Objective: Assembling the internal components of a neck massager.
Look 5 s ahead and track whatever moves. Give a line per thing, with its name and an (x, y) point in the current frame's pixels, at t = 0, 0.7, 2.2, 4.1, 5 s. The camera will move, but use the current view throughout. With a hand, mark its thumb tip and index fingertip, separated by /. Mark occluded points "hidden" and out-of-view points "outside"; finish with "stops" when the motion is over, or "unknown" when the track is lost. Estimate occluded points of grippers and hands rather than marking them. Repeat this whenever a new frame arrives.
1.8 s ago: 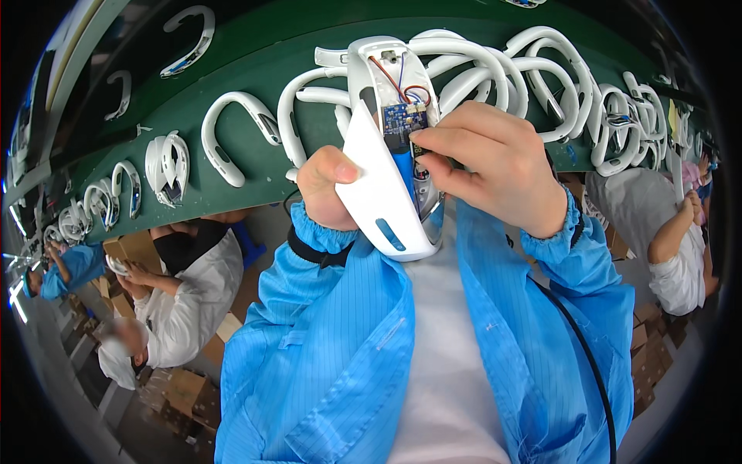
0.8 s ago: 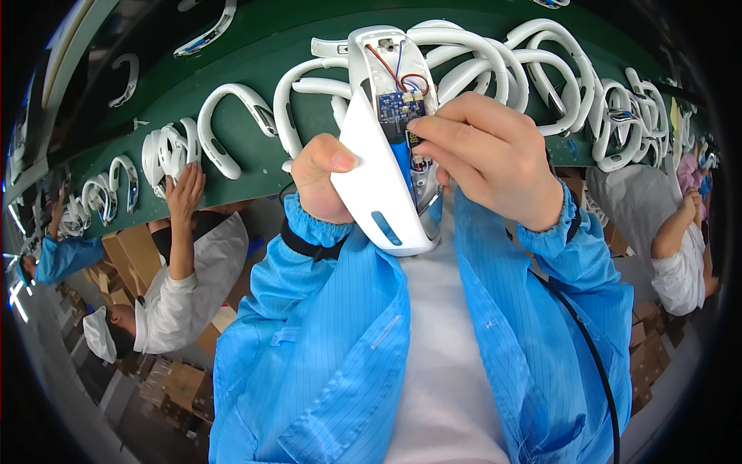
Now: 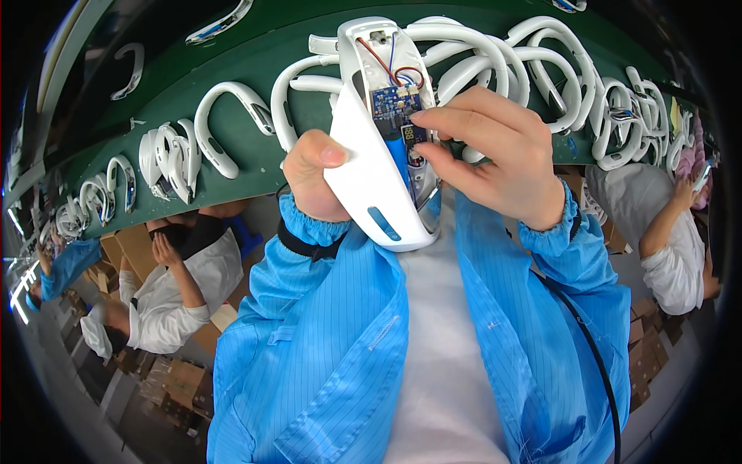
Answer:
white U-shaped neck massager body: (388, 90) (393, 97) (304, 41) (406, 73) (446, 54)
curved white cover panel: (369, 174) (376, 184) (383, 83) (363, 114) (385, 93)
left hand: (331, 151)/(395, 101) (336, 167)/(398, 98) (384, 124)/(387, 72) (410, 163)/(373, 89) (418, 105)/(382, 56)
right hand: (429, 151)/(425, 124) (431, 158)/(430, 134) (404, 156)/(423, 93) (417, 119)/(372, 103) (421, 92)/(365, 95)

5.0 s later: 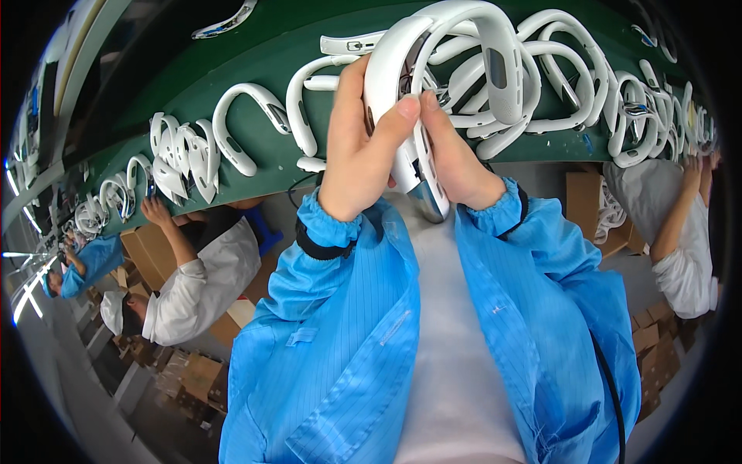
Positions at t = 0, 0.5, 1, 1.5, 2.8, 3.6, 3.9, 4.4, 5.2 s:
white U-shaped neck massager body: (446, 52) (415, 106) (407, 160) (448, 81) (453, 125) (441, 89) (457, 64) (463, 59) (459, 47)
curved white cover panel: (388, 93) (335, 115) (342, 181) (323, 118) (404, 80) (361, 122) (396, 106) (405, 95) (408, 98)
left hand: (418, 104)/(386, 58) (367, 122)/(354, 64) (332, 245)/(341, 134) (339, 120)/(336, 53) (408, 120)/(366, 64) (336, 71)/(369, 64) (404, 94)/(390, 73) (395, 83)/(404, 70) (417, 92)/(405, 80)
right hand: (424, 91)/(373, 95) (426, 92)/(373, 101) (430, 132)/(358, 179) (483, 55)/(402, 99) (469, 62)/(399, 89) (457, 71)/(393, 103) (444, 90)/(389, 89) (446, 113)/(391, 88) (453, 115)/(391, 90)

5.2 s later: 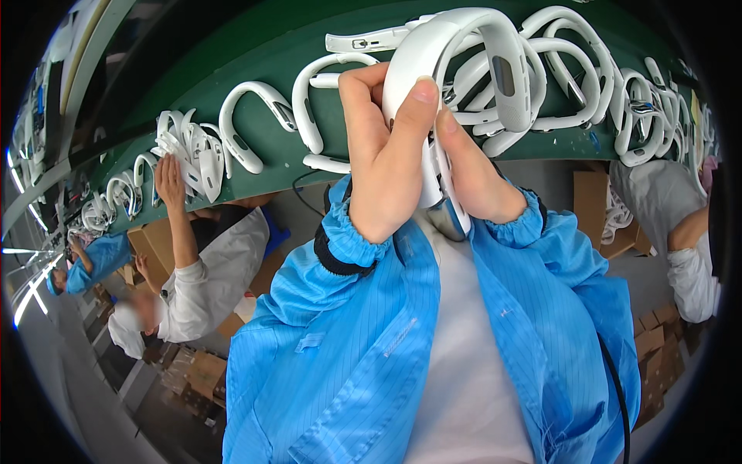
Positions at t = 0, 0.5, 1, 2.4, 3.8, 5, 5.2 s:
white U-shaped neck massager body: (458, 41) (466, 37) (463, 37) (450, 26) (517, 43) (480, 40) (489, 48)
curved white cover panel: (408, 93) (421, 100) (414, 102) (395, 133) (435, 107) (428, 133) (429, 134)
left hand: (416, 86)/(406, 74) (423, 70)/(411, 62) (380, 72)/(394, 56) (429, 30)/(416, 2) (473, 89)/(466, 12) (443, 71)/(431, 24) (380, 89)/(450, 78)
right hand: (453, 109)/(393, 85) (456, 110)/(397, 87) (443, 116)/(395, 78) (432, 119)/(380, 111) (439, 158)/(392, 120) (456, 80)/(396, 141) (453, 156)/(380, 188)

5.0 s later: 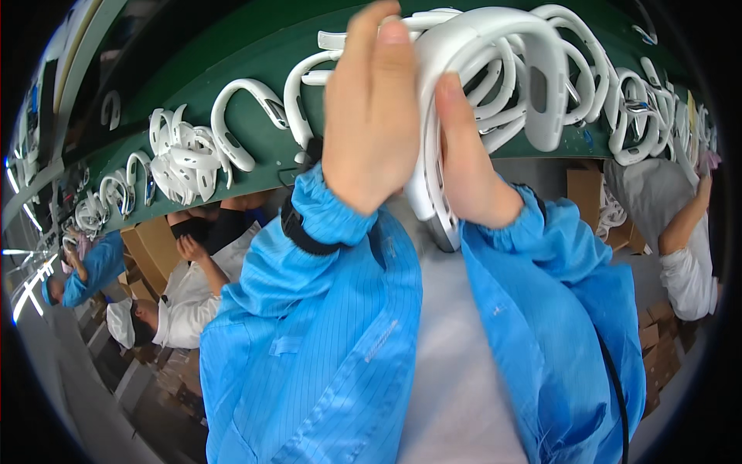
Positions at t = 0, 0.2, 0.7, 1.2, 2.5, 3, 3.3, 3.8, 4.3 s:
white U-shaped neck massager body: (475, 35) (484, 43) (453, 44) (457, 39) (468, 51) (492, 66) (503, 101) (501, 52) (494, 60)
curved white cover panel: (422, 128) (422, 128) (407, 123) (413, 127) (413, 130) (423, 147) (437, 153) (425, 130) (431, 116)
left hand: (438, 65)/(426, 19) (373, 81)/(444, 73) (373, 77)/(430, 78) (407, 49)/(428, 72) (384, 72)/(418, 68) (333, 85)/(370, 38) (407, 129)/(453, 74) (387, 64)/(461, 82) (394, 72)/(439, 88)
right hand: (450, 74)/(389, 136) (447, 150)/(373, 183) (450, 99)/(357, 117) (446, 55)/(381, 93) (436, 79)/(393, 107) (449, 167)/(385, 58) (466, 155)/(376, 78) (490, 106)/(369, 92) (462, 87)/(392, 91)

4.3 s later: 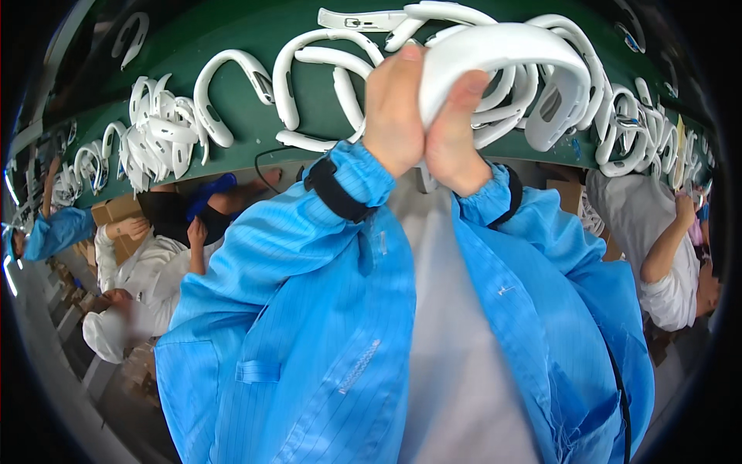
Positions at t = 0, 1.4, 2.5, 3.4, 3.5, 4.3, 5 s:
white U-shaped neck massager body: (504, 44) (342, 59) (513, 20) (554, 69) (554, 72) (536, 53) (572, 40)
curved white cover panel: (432, 93) (442, 131) (431, 95) (490, 126) (493, 129) (478, 114) (502, 102)
left hand: (400, 44)/(441, 69) (370, 78)/(490, 61) (412, 18)/(458, 45) (479, 57)/(514, 66) (480, 61)/(514, 69) (457, 45)/(481, 53) (457, 20)/(504, 57)
right hand: (474, 60)/(395, 64) (476, 59)/(400, 79) (455, 17)/(426, 29) (542, 57)/(504, 73) (540, 58)/(503, 75) (518, 39)/(483, 57) (578, 20)/(556, 37)

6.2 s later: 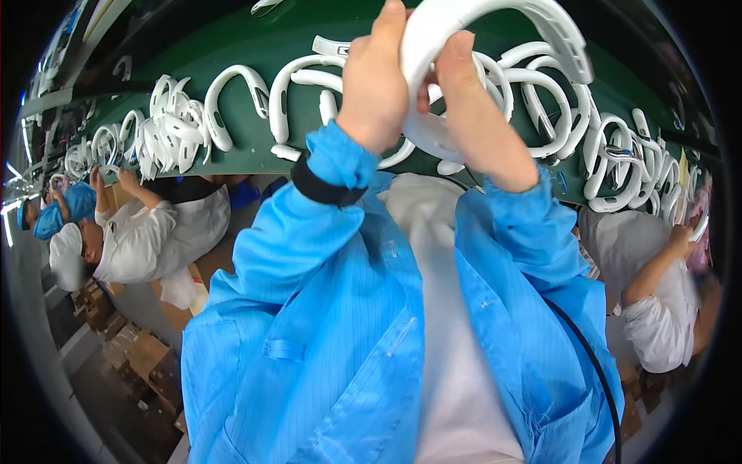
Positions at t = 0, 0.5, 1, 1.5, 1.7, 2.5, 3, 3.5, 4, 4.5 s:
white U-shaped neck massager body: (452, 17) (383, 39) (381, 50) (377, 89) (356, 94) outside outside outside outside outside
curved white cover panel: (417, 81) (389, 95) (436, 111) (435, 145) (426, 149) (373, 59) (390, 55) (392, 49) outside (509, 3)
left hand: (385, 7)/(434, 34) (352, 18)/(384, 38) (362, 27)/(408, 43) (405, 119)/(443, 112) (402, 117)/(433, 115) (313, 20)/(398, 45) (343, 12)/(412, 46) (346, 7)/(406, 30) (274, 129)/(294, 126) (340, 97)/(338, 98)
right hand: (443, 47)/(404, 33) (419, 157)/(411, 110) (442, 52)/(407, 77) (444, 133)/(421, 117) (441, 125)/(417, 116) (395, 155)/(408, 67) (402, 150)/(417, 69) (407, 147)/(416, 65) (506, 10)/(514, 4) (485, 23)/(483, 15)

